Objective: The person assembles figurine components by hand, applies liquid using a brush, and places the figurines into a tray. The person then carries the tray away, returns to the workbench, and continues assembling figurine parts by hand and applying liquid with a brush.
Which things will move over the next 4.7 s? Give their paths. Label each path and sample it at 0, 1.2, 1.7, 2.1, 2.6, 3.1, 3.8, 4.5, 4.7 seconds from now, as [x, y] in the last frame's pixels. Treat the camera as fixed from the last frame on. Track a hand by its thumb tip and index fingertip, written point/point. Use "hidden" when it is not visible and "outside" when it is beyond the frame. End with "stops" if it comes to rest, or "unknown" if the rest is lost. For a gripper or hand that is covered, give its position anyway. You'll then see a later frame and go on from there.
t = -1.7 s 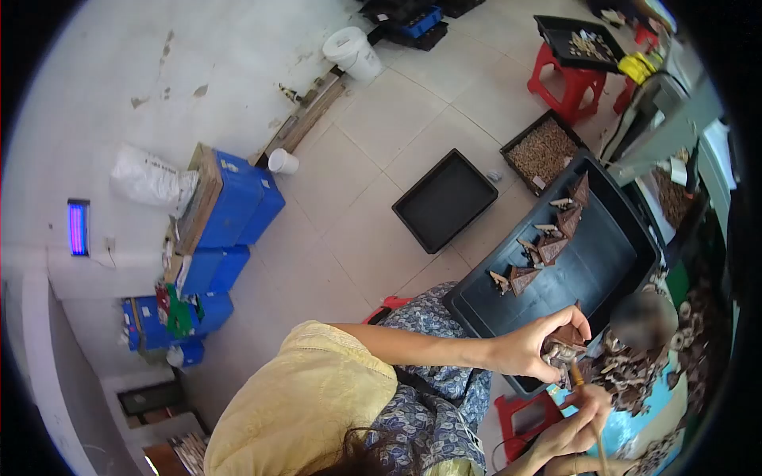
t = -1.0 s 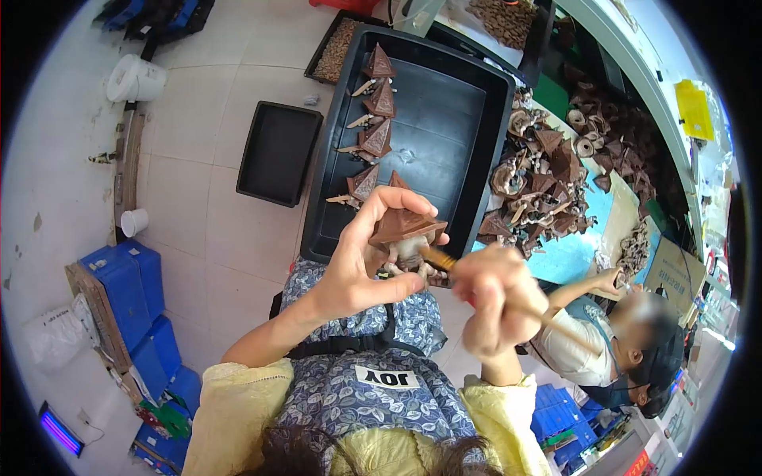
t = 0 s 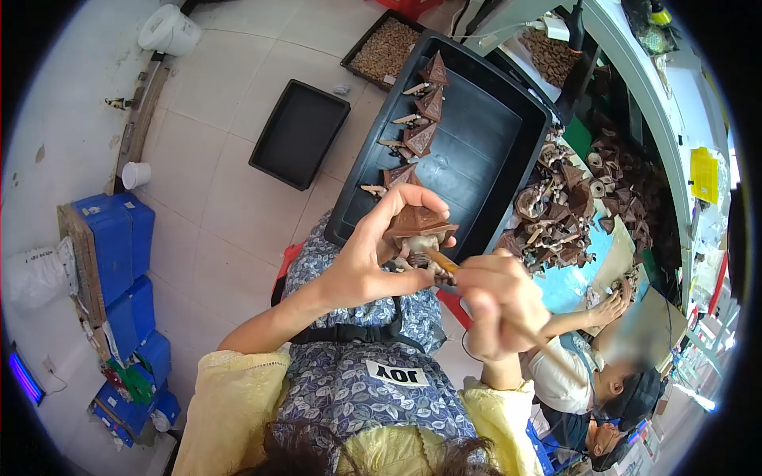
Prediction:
wooden-handled brush: [494, 303] [525, 278] [444, 202] [423, 179] [439, 227] [468, 286] [471, 256] hidden hidden
brown pyramid-headed figurine: [419, 232] [406, 214] [384, 198] [372, 212] stops
brown pyramid-headed figurine: hidden hidden hidden hidden hidden hidden [530, 259] [542, 204] [534, 204]
left hand: [430, 282]/[439, 205] [411, 248]/[419, 215] [375, 215]/[379, 206] [378, 237]/[372, 215] [136, 214]/[118, 213] [401, 217]/[412, 173] [492, 251]/[513, 226] [531, 181]/[530, 170] [518, 197]/[519, 183]
right hand: [468, 278]/[466, 276] [525, 266]/[509, 265] [434, 204]/[432, 203] [414, 181]/[418, 172] [426, 219]/[425, 220] [454, 264]/[447, 265] [467, 263]/[468, 270] [483, 238]/[482, 239] [481, 258]/[485, 245]

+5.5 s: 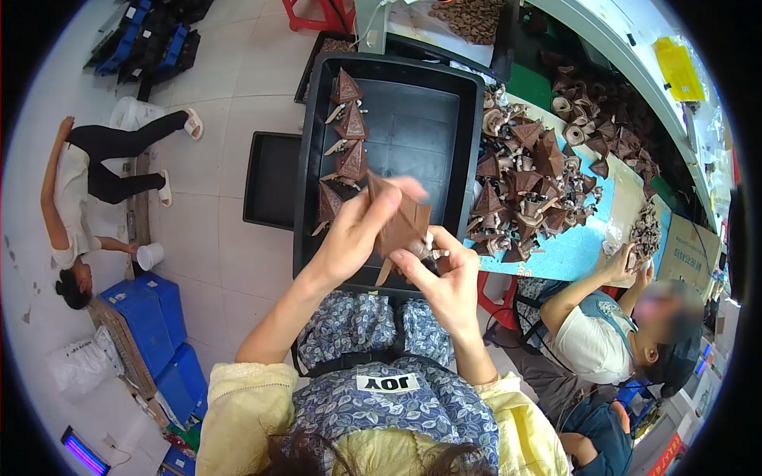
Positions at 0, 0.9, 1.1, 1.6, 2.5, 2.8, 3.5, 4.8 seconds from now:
brown pyramid-headed figurine: [402, 226] [428, 227] [425, 235] [388, 142] [386, 94] stops
brown pyramid-headed figurine: hidden hidden hidden hidden [521, 145] [499, 187] [472, 224] [388, 128]
left hand: [393, 192]/[417, 190] [413, 184]/[448, 196] [420, 224]/[439, 207] [415, 159]/[398, 140] [479, 162]/[471, 131] [504, 145]/[523, 166] [500, 184]/[513, 196] [471, 135]/[489, 159]
right hand: [396, 252]/[404, 239] [416, 270]/[448, 253] [415, 274]/[441, 266] [423, 248]/[447, 228] [522, 155]/[531, 129] [527, 204]/[566, 181] [483, 256]/[515, 248] [510, 190]/[556, 160]

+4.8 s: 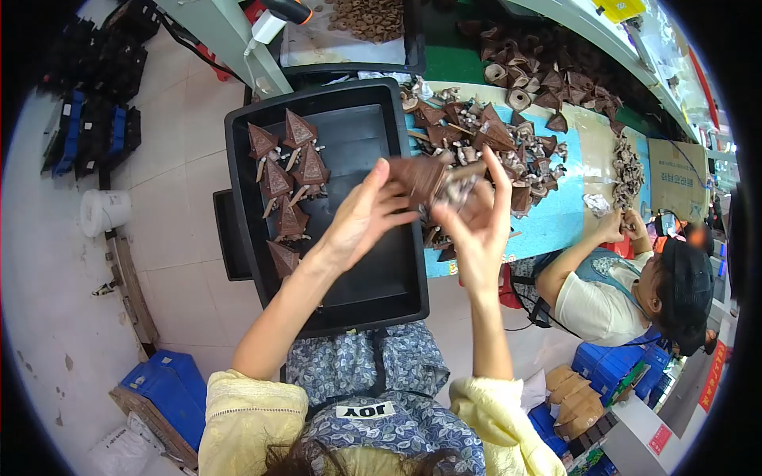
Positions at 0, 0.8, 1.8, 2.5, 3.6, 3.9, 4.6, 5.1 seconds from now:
brown pyramid-headed figurine: [431, 181] [420, 272] [430, 319] [426, 327] [449, 341] [431, 373] outside outside
left hand: [376, 160]/[412, 173] [396, 227]/[421, 208] [411, 267]/[439, 291] [405, 281]/[432, 300] [411, 302]/[443, 292] [387, 327]/[439, 321] [337, 324]/[365, 307] [378, 280]/[388, 273]
right hand: [437, 206]/[486, 151] [428, 304]/[430, 300] [450, 306]/[448, 296] [441, 310]/[437, 305] [442, 383]/[486, 351] [408, 399]/[452, 398] outside [574, 106]/[597, 97]

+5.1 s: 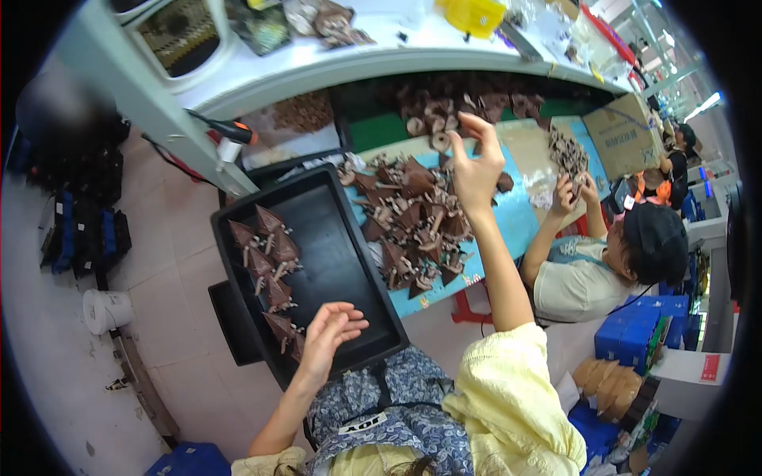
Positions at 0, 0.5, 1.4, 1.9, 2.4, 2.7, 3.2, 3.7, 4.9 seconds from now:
brown pyramid-headed figurine: hidden [417, 181] [397, 243] [377, 275] [294, 283] [305, 279] stops
brown pyramid-headed figurine: hidden hidden hidden hidden hidden hidden hidden [378, 171] [371, 317]
left hand: [343, 313]/[351, 307] [418, 229]/[402, 213] [354, 228]/[380, 210] [376, 274]/[367, 257] [316, 295]/[301, 278] [323, 295]/[303, 270] [349, 233]/[349, 235] [362, 256]/[353, 246] [368, 318]/[377, 299]
right hand: [452, 134]/[466, 117] [407, 192]/[414, 168] [418, 272]/[419, 248] [390, 306]/[402, 288] [365, 297]/[367, 288] [349, 176]/[353, 153] [376, 203]/[386, 196] [387, 182]/[389, 173] [378, 351]/[408, 329]

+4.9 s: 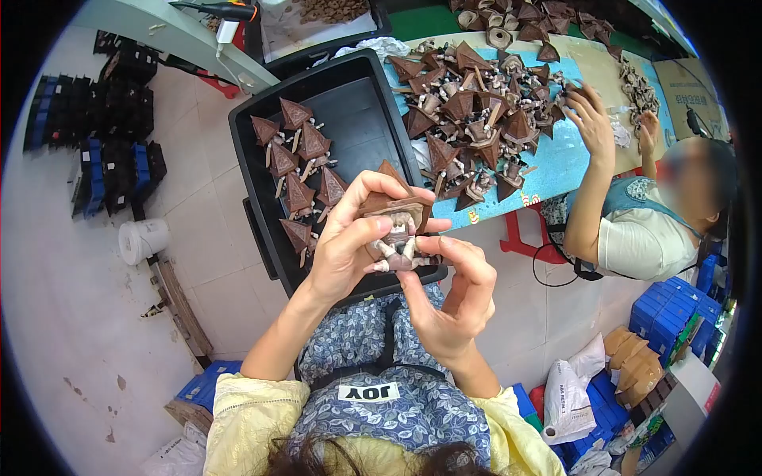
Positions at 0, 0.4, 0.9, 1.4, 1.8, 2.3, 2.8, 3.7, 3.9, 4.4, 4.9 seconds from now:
brown pyramid-headed figurine: [395, 220] [346, 226] [331, 213] stops
brown pyramid-headed figurine: [442, 157] [442, 157] [438, 157] [420, 192] [417, 208] [363, 238] [351, 253] stops
brown pyramid-headed figurine: hidden hidden hidden [463, 174] [463, 174] [463, 174] [453, 175] [437, 174] [420, 171] [418, 173] [370, 158]
left hand: [386, 217]/[403, 191] [361, 234]/[350, 215] [360, 239]/[349, 203] [387, 158]/[428, 164] [389, 176]/[421, 174] [377, 253]/[366, 233] [367, 270]/[357, 239] [421, 147]/[428, 167] [389, 141]/[408, 172] [383, 144]/[410, 137] [381, 159]/[367, 140]
right hand: [400, 269]/[444, 240] [395, 266]/[414, 237] [430, 177]/[449, 144] [423, 236]/[443, 203] [426, 250]/[437, 222] [398, 276]/[413, 259] [444, 181]/[466, 166] [463, 206]/[474, 183] [444, 203]/[439, 187] [420, 232]/[430, 201] [409, 215]/[430, 196]

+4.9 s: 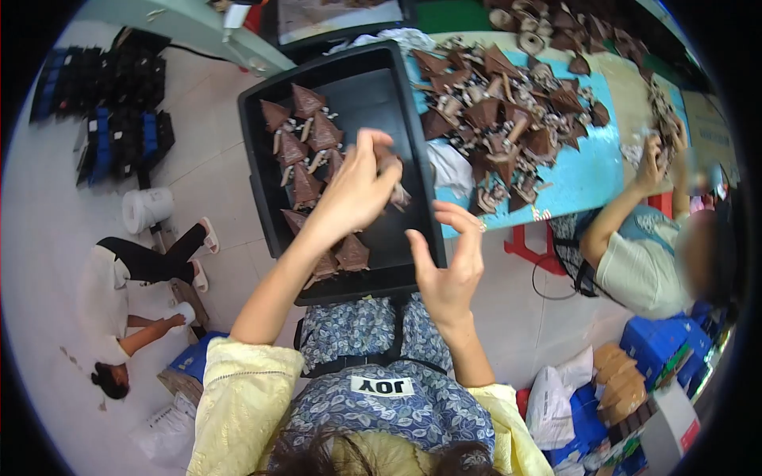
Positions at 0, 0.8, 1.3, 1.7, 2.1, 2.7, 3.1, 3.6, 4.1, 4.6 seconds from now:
brown pyramid-headed figurine: [385, 167] [342, 93] stops
brown pyramid-headed figurine: hidden [507, 171] [467, 159] [451, 181] [445, 198] [447, 213] [468, 220] [448, 224] [354, 121] [386, 119]
brown pyramid-headed figurine: hidden hidden hidden hidden [498, 200] [498, 200] [498, 200] [498, 200] [498, 200] [488, 153]
left hand: [395, 165]/[382, 142] [469, 184]/[521, 143] [425, 131]/[479, 167] [418, 141]/[453, 143] [412, 161]/[454, 166] [408, 172]/[445, 176] [433, 174]/[453, 155] [432, 215]/[437, 193] [376, 142]/[362, 110] [462, 169]/[499, 116]
right hand: [418, 231]/[442, 216] [483, 193]/[506, 151] [449, 227]/[492, 181] [454, 240]/[459, 222] [438, 249]/[465, 212] [446, 251]/[471, 229] [461, 264]/[474, 239] [434, 265]/[472, 244] [478, 183]/[503, 164] [468, 164]/[494, 115]

